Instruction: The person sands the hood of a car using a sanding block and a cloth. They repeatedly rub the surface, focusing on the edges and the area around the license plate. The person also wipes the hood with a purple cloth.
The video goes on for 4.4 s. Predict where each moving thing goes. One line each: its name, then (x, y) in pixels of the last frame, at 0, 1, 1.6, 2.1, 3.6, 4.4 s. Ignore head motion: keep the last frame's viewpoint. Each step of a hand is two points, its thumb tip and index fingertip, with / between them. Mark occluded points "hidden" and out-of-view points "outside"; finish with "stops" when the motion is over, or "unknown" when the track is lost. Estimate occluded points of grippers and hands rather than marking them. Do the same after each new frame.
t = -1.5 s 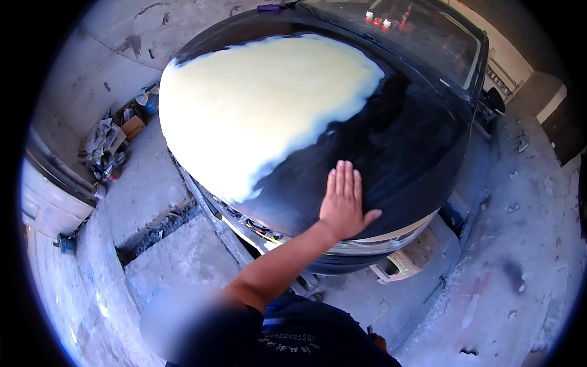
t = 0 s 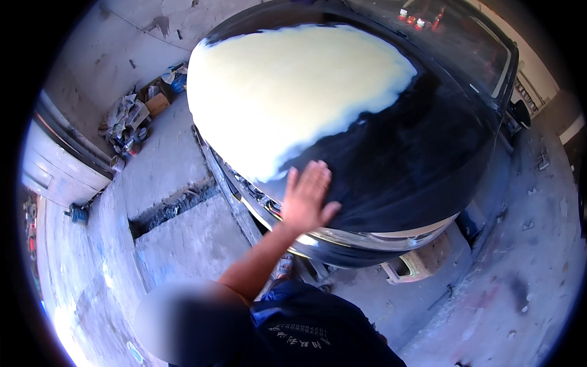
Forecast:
flat dark rectangular sanding block: hidden (376, 323) hidden hidden (395, 170) (397, 175)
left hand: (322, 204)/(313, 171) (264, 165)/(240, 146) (315, 216)/(298, 185) (214, 114)/(192, 115) (259, 76)/(240, 66) (387, 73)/(372, 55)
right hand: (364, 336)/(366, 337) (377, 328)/(377, 332) (372, 323)/(373, 326) (366, 323)/(370, 325) (408, 154)/(395, 152) (409, 166)/(390, 157)

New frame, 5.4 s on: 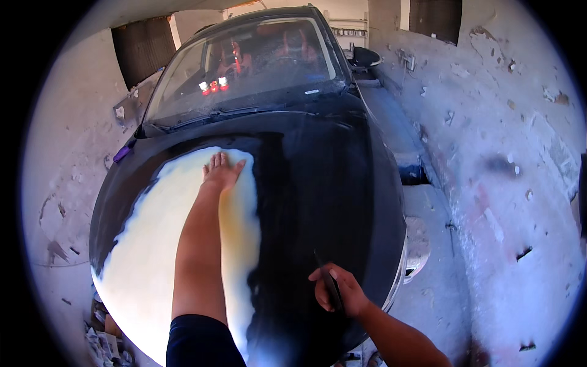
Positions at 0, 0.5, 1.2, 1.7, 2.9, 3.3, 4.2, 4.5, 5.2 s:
flat dark rectangular sanding block: (330, 286) (340, 280) (336, 280) (337, 274) (340, 272) (326, 269) (332, 278) stops
left hand: (246, 161)/(224, 152) (286, 261)/(274, 216) (302, 206)/(284, 173) (278, 345)/(270, 304) (199, 347)/(176, 344) (355, 350)/(322, 349) (293, 354)/(292, 358) (284, 356)/(286, 358) (279, 354)/(283, 354)
right hand: (333, 267)/(312, 277) (345, 261)/(318, 272) (342, 263)/(317, 272) (338, 257)/(319, 267) (335, 259)/(316, 261) (315, 259)/(299, 266) (318, 269)/(297, 283) (315, 272)/(293, 286) (317, 269)/(296, 280)

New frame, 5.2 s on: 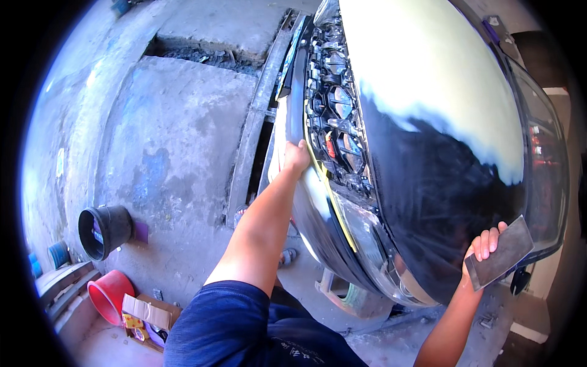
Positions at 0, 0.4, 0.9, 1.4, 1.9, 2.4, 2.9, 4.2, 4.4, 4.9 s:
flat dark rectangular sanding block: (499, 252) (501, 249) (500, 249) (501, 250) (503, 249) (504, 247) (512, 253) (520, 260) (519, 254) (517, 254)
left hand: (302, 142)/(294, 146) (328, 208)/(306, 196) (313, 166)/(294, 161) (333, 204)/(308, 194) (335, 205)/(309, 193) (303, 159)/(292, 154) (292, 155)/(283, 152) (306, 180)/(294, 170) (289, 141)/(279, 142) (309, 199)/(294, 196)
right hand: (508, 240)/(502, 218) (508, 237)/(501, 217) (507, 235)/(500, 215) (509, 237)/(502, 217) (511, 236)/(503, 215) (511, 234)/(501, 215) (520, 245)/(509, 232) (525, 244)/(513, 234) (523, 237)/(511, 226) (522, 242)/(510, 229)

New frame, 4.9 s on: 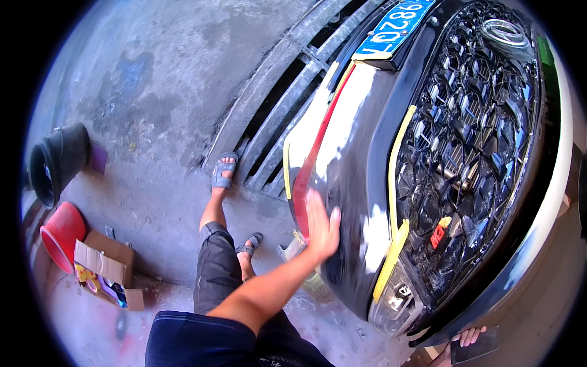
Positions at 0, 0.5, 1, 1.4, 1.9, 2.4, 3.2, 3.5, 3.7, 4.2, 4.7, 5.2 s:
flat dark rectangular sanding block: (475, 345) (475, 345) (486, 339) (488, 336) (487, 336) (487, 336) (480, 338) (479, 339) (478, 340) (480, 341) (477, 344) (482, 341)
left hand: (339, 211)/(317, 193) (346, 184)/(327, 161) (384, 76)/(360, 68) (380, 63)/(354, 65) (368, 65)/(357, 70) (356, 47)/(361, 62) (360, 69)/(374, 69) (353, 80)/(354, 72) (317, 111)/(316, 111) (239, 257)/(220, 238) (337, 103)/(328, 96) (396, 72)/(351, 66)
right hand: (482, 339)/(482, 327) (482, 336)/(481, 327) (481, 329)/(481, 320) (482, 320)/(482, 311) (484, 316)/(484, 306) (481, 319)/(480, 310) (483, 328)/(481, 321) stops

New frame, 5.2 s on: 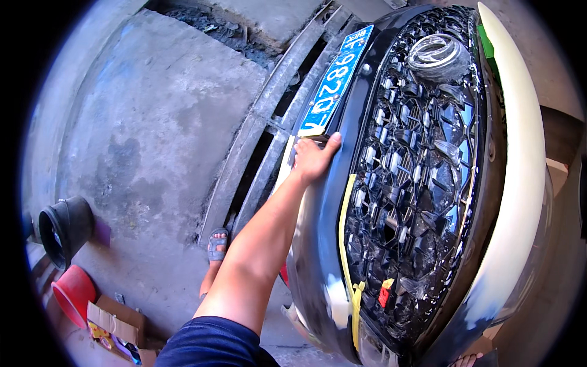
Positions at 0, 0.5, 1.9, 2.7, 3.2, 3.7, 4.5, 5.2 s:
flat dark rectangular sanding block: (486, 360) (487, 357) (479, 364) (473, 364) (475, 363) (476, 364) (470, 363) (471, 364)
left hand: (338, 137)/(303, 138) (367, 135)/(326, 145) (311, 133)/(324, 109) (317, 152)/(330, 131) (304, 144)/(298, 150) (333, 139)/(334, 143) (259, 230)/(257, 235) (232, 327)/(222, 321)
right hand: (482, 347)/(477, 344) (484, 343)/(477, 340) (483, 353)/(475, 354) (479, 353)/(468, 357) (483, 353)/(471, 358) (482, 352)/(470, 358) (476, 351)/(463, 362) (479, 353)/(467, 362)

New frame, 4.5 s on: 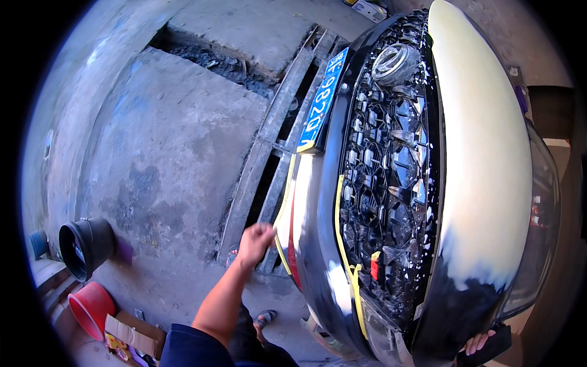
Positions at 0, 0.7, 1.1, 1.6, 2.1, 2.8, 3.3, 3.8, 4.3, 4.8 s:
flat dark rectangular sanding block: (486, 346) (487, 345) (491, 343) (497, 343) (495, 342) (493, 342) (483, 347) (478, 326) (276, 356) (137, 266)
left hand: (270, 233)/(268, 238) (249, 329)/(239, 325) (286, 163)/(292, 164) (296, 135)/(315, 138) (342, 133)/(327, 142) (276, 208)/(277, 212) (253, 326)/(241, 313) (241, 334)/(233, 328) (204, 339)/(228, 338) (132, 267)/(146, 264)
right hand: (491, 333)/(478, 345) (495, 334)/(482, 343) (499, 332)/(486, 339) (498, 330)/(486, 335) (505, 324)/(494, 326) (502, 329)/(493, 328) (492, 337)/(489, 325) (488, 318)/(483, 312) (286, 347)/(283, 340) (171, 268)/(178, 263)

